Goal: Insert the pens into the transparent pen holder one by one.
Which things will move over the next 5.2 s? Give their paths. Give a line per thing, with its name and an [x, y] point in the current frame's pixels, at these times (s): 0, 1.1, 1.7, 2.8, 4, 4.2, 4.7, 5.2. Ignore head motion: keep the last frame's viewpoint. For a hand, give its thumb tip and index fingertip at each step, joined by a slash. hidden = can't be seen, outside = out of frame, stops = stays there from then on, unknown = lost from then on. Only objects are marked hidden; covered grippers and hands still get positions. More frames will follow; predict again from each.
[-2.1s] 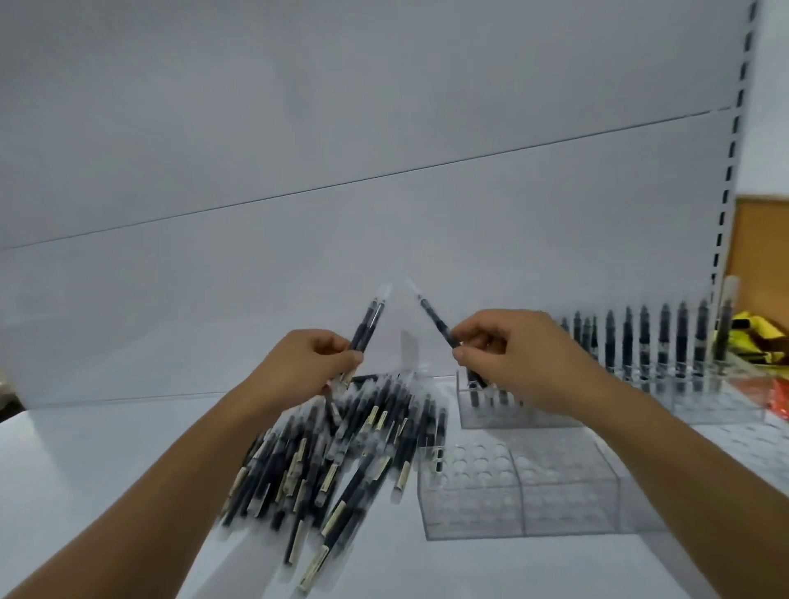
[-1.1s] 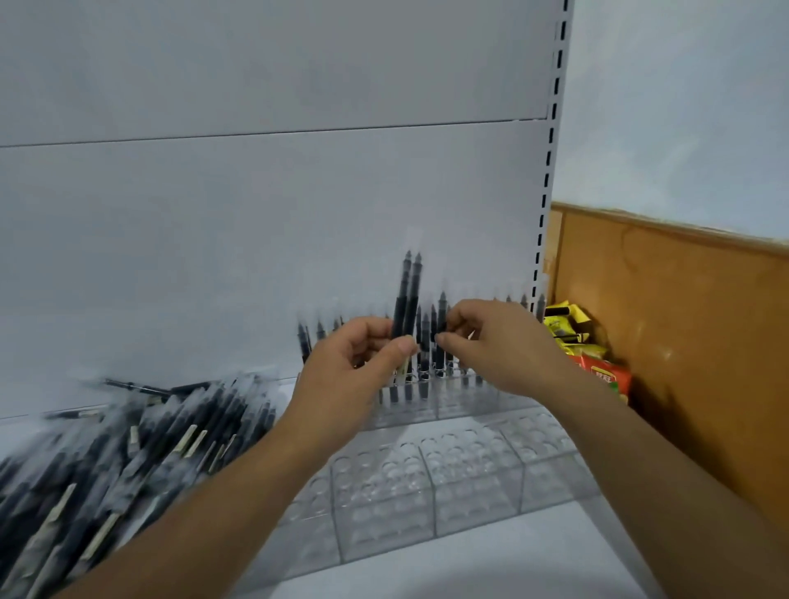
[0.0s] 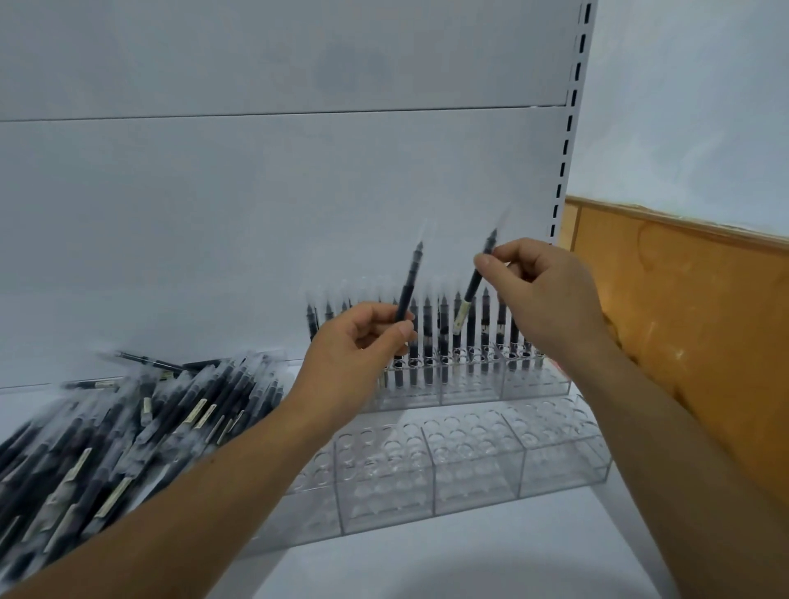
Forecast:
black pen with clear cap: [478, 274] [458, 338] [458, 338] hidden hidden hidden hidden hidden
black pen with clear cap: [407, 294] [428, 307] [490, 285] [437, 337] hidden hidden hidden hidden
black pen with clear cap: hidden hidden hidden hidden [286, 431] [295, 427] [295, 367] [435, 284]
black pen with clear cap: hidden hidden hidden hidden hidden hidden [236, 409] [331, 281]
black pen with clear cap: hidden hidden hidden hidden hidden hidden [226, 406] [319, 280]
left hand: [408, 321]/[412, 312] [426, 339]/[433, 331] [454, 378]/[449, 342] [384, 357]/[382, 333] [255, 408]/[246, 398] [249, 400]/[241, 400] [236, 399]/[209, 402] [330, 295]/[333, 298]
right hand: [481, 252]/[481, 268] [438, 282]/[441, 301] [493, 254]/[503, 271] [424, 346]/[454, 362] [292, 429]/[304, 433] [298, 426]/[323, 435] [296, 373]/[308, 383] [431, 298]/[436, 297]

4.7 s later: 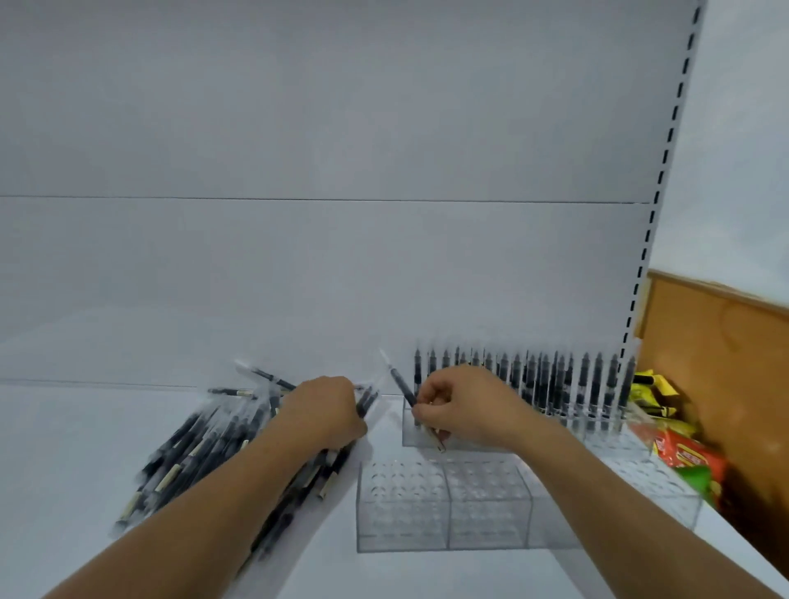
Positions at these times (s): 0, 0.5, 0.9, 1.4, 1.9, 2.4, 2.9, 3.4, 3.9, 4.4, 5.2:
black pen with clear cap: [412, 399] [534, 345] [584, 356] [579, 382] [577, 391] hidden hidden hidden hidden hidden hidden
black pen with clear cap: [354, 427] [449, 334] [530, 351] [537, 360] [541, 362] [604, 343] [600, 369] [596, 391] hidden hidden hidden
black pen with clear cap: [346, 424] [440, 332] [521, 350] [527, 357] [530, 361] [526, 361] [534, 368] [536, 370] [567, 368] [618, 366] [596, 392]
left hand: [352, 420]/[337, 418] [447, 344]/[449, 347] [532, 364]/[528, 361] [535, 374]/[535, 367] [539, 378]/[537, 374] [533, 376]/[532, 371] [541, 380]/[540, 376] [542, 383]/[543, 380] [563, 407]/[559, 396] [573, 432]/[562, 405] [537, 406]/[532, 380]
right hand: [410, 404]/[418, 414] [527, 356]/[532, 356] [574, 355]/[581, 357] [570, 376]/[580, 379] [567, 357]/[572, 375] [617, 320]/[612, 331] [604, 341]/[606, 351] [584, 359]/[597, 379] [584, 342]/[580, 353] [622, 340]/[627, 356] [578, 387]/[597, 405]

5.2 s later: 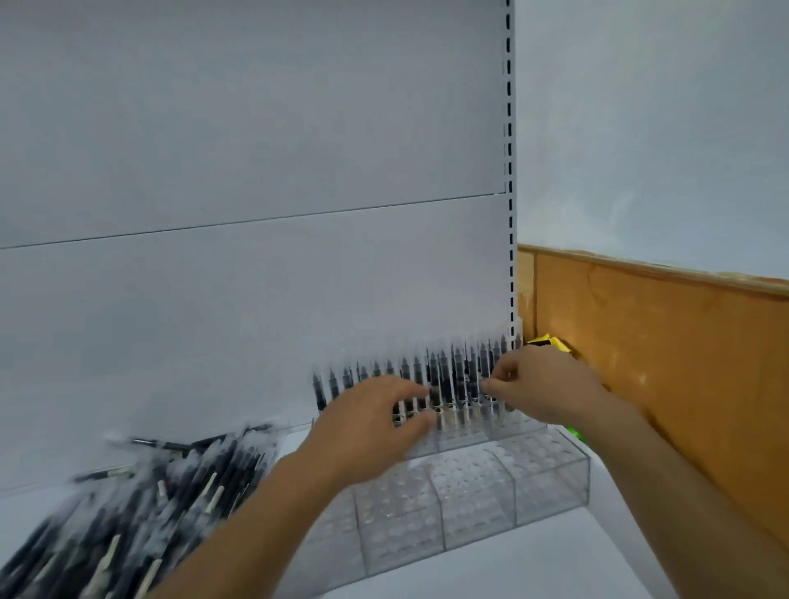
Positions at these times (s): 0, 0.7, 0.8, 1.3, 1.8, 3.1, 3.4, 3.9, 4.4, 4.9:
black pen with clear cap: hidden hidden [232, 551] [263, 523] [253, 512] [449, 331] [507, 312] [519, 337] [510, 370] hidden
black pen with clear cap: hidden hidden hidden hidden hidden [380, 337] [462, 329] [469, 341] [474, 345] [478, 346]
black pen with clear cap: hidden hidden hidden hidden hidden [370, 337] [453, 328] [459, 340] [465, 343] [469, 345]
left hand: [437, 407]/[432, 380] [149, 578]/[157, 523] [165, 557]/[170, 510] [234, 480]/[209, 486] [223, 477]/[193, 492] [377, 357]/[378, 344] [458, 347]/[459, 335] [467, 358]/[466, 348] [470, 363]/[471, 352] [475, 365]/[476, 355]
right hand: [476, 376]/[493, 389] [227, 540]/[229, 539] [233, 533]/[228, 535] [249, 503]/[268, 501] [241, 498]/[258, 491] [447, 341]/[440, 338] [498, 322]/[495, 318] [512, 340]/[512, 345] [500, 375]/[513, 375] [482, 355]/[481, 358]

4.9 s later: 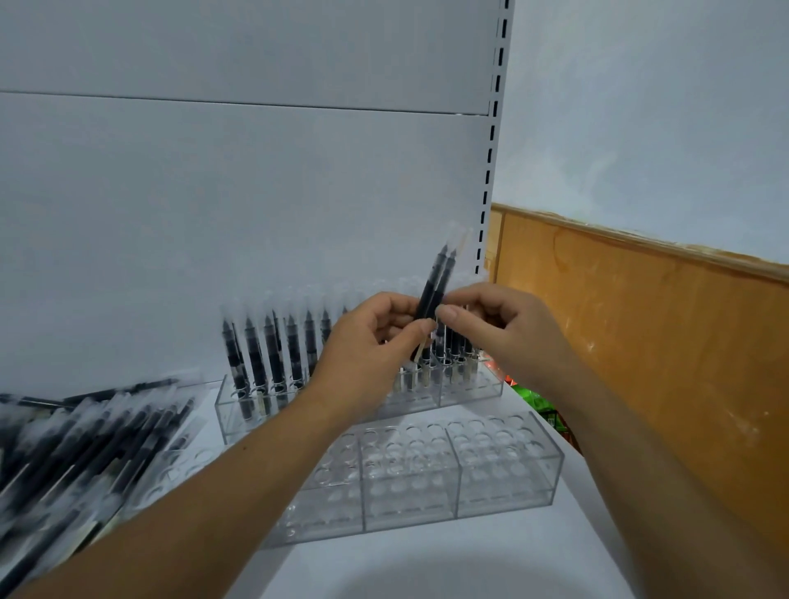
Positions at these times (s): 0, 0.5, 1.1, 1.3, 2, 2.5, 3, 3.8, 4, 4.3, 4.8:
black pen with clear cap: [436, 298] [524, 260] [484, 320] [478, 331] hidden hidden hidden hidden hidden hidden hidden
black pen with clear cap: [425, 296] [423, 295] [422, 295] [423, 293] [339, 299] [232, 334] [223, 367] [217, 381] hidden hidden hidden
black pen with clear cap: hidden hidden hidden hidden hidden hidden hidden [72, 535] [72, 535] [76, 555] [38, 552]
left hand: [431, 322]/[432, 310] [430, 318]/[429, 305] [428, 317]/[427, 305] [427, 317]/[428, 304] [284, 382]/[285, 355] [179, 542]/[195, 464] [200, 532]/[219, 443] outside outside outside outside
right hand: [440, 310]/[439, 313] [513, 261]/[510, 268] [472, 320]/[489, 336] [480, 313]/[499, 332] [333, 288]/[342, 294] [226, 322]/[234, 319] [210, 361]/[224, 359] [205, 382]/[227, 389] [79, 486]/[88, 501] [124, 508]/[115, 523] [77, 520]/[63, 536]

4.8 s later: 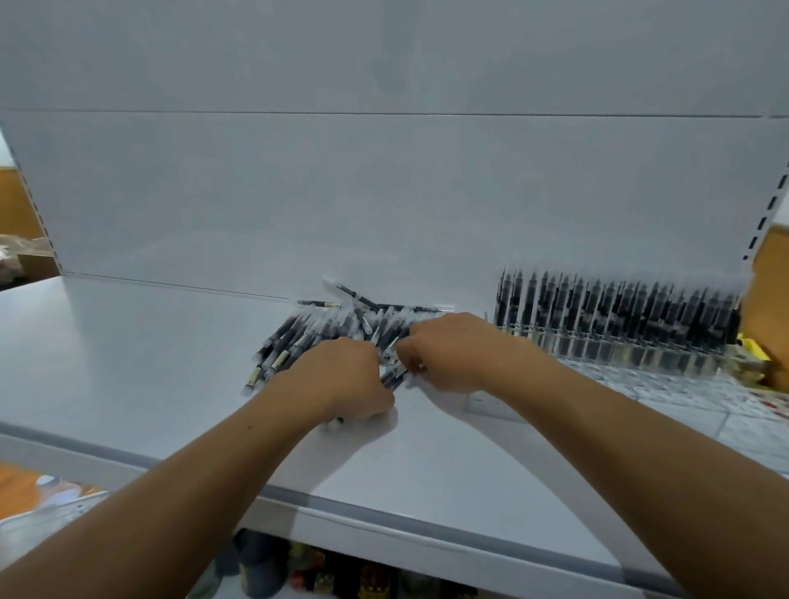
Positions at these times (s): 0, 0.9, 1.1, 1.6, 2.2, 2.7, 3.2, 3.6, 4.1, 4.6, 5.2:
black pen with clear cap: [408, 367] [487, 268] [505, 271] [553, 259] [529, 275] [532, 278] [522, 306] [515, 313] stops
black pen with clear cap: hidden [424, 281] [463, 243] [469, 252] [479, 272] [488, 272] [497, 275] [496, 278] [505, 283] [558, 266] [532, 313]
black pen with clear cap: hidden [413, 294] [447, 264] [447, 274] [453, 289] [457, 290] [461, 290] stops
left hand: [375, 390]/[362, 393] [418, 288]/[433, 292] [459, 254]/[473, 252] [459, 269]/[474, 266] [470, 283]/[479, 283] [477, 282]/[488, 282] [486, 286]/[492, 288] [484, 286]/[492, 290] [485, 295]/[494, 298] [465, 266]/[493, 285] [470, 269]/[498, 291]
right hand: [417, 362]/[413, 366] [510, 277]/[515, 271] [516, 287]/[515, 271] [543, 275]/[538, 282] [519, 274]/[525, 283] [520, 273]/[536, 289] [511, 301]/[539, 321] [504, 312]/[525, 325] [502, 290]/[491, 268] [546, 270]/[549, 288] [517, 315]/[541, 327]

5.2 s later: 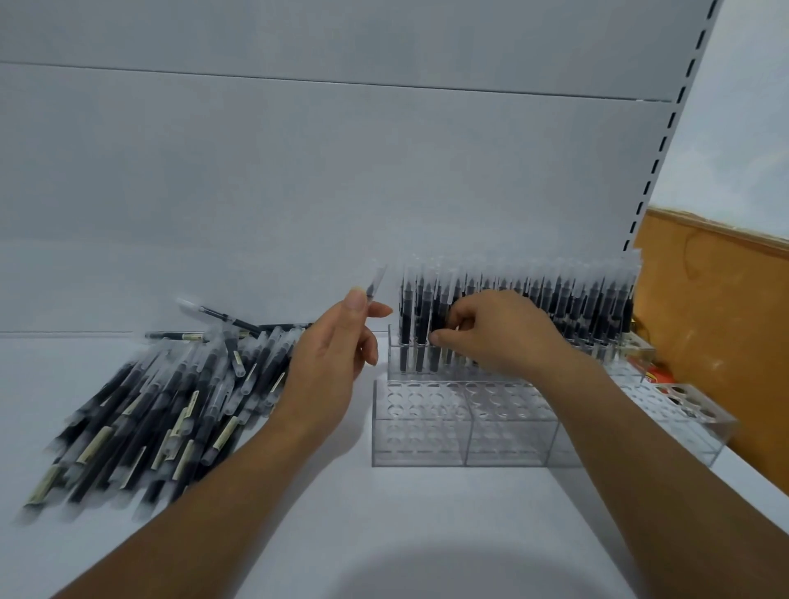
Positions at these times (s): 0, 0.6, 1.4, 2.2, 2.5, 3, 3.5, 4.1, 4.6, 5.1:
black pen with clear cap: [354, 321] [377, 325] [472, 290] [465, 323] hidden hidden hidden hidden hidden hidden
black pen with clear cap: hidden hidden hidden hidden [260, 462] [252, 513] [260, 467] [274, 450] [266, 410] [485, 271]
pair of black pens with clear caps: hidden hidden hidden hidden hidden hidden [172, 468] [228, 419] [178, 369] [353, 283]
left hand: [357, 289]/[398, 310] [403, 318]/[402, 284] [424, 355]/[407, 317] [412, 334]/[399, 309] [257, 338]/[258, 333] [208, 484]/[184, 469] [176, 479]/[182, 441] [250, 420]/[217, 430] [193, 355]/[184, 383] [352, 292]/[361, 310]
right hand: [424, 330]/[452, 341] [384, 314]/[379, 307] [476, 252]/[486, 271] [448, 304]/[466, 314] [295, 367]/[308, 384] [202, 500]/[246, 503] [250, 458]/[256, 437] [263, 445]/[272, 433] [255, 398]/[264, 388] [473, 273]/[480, 267]

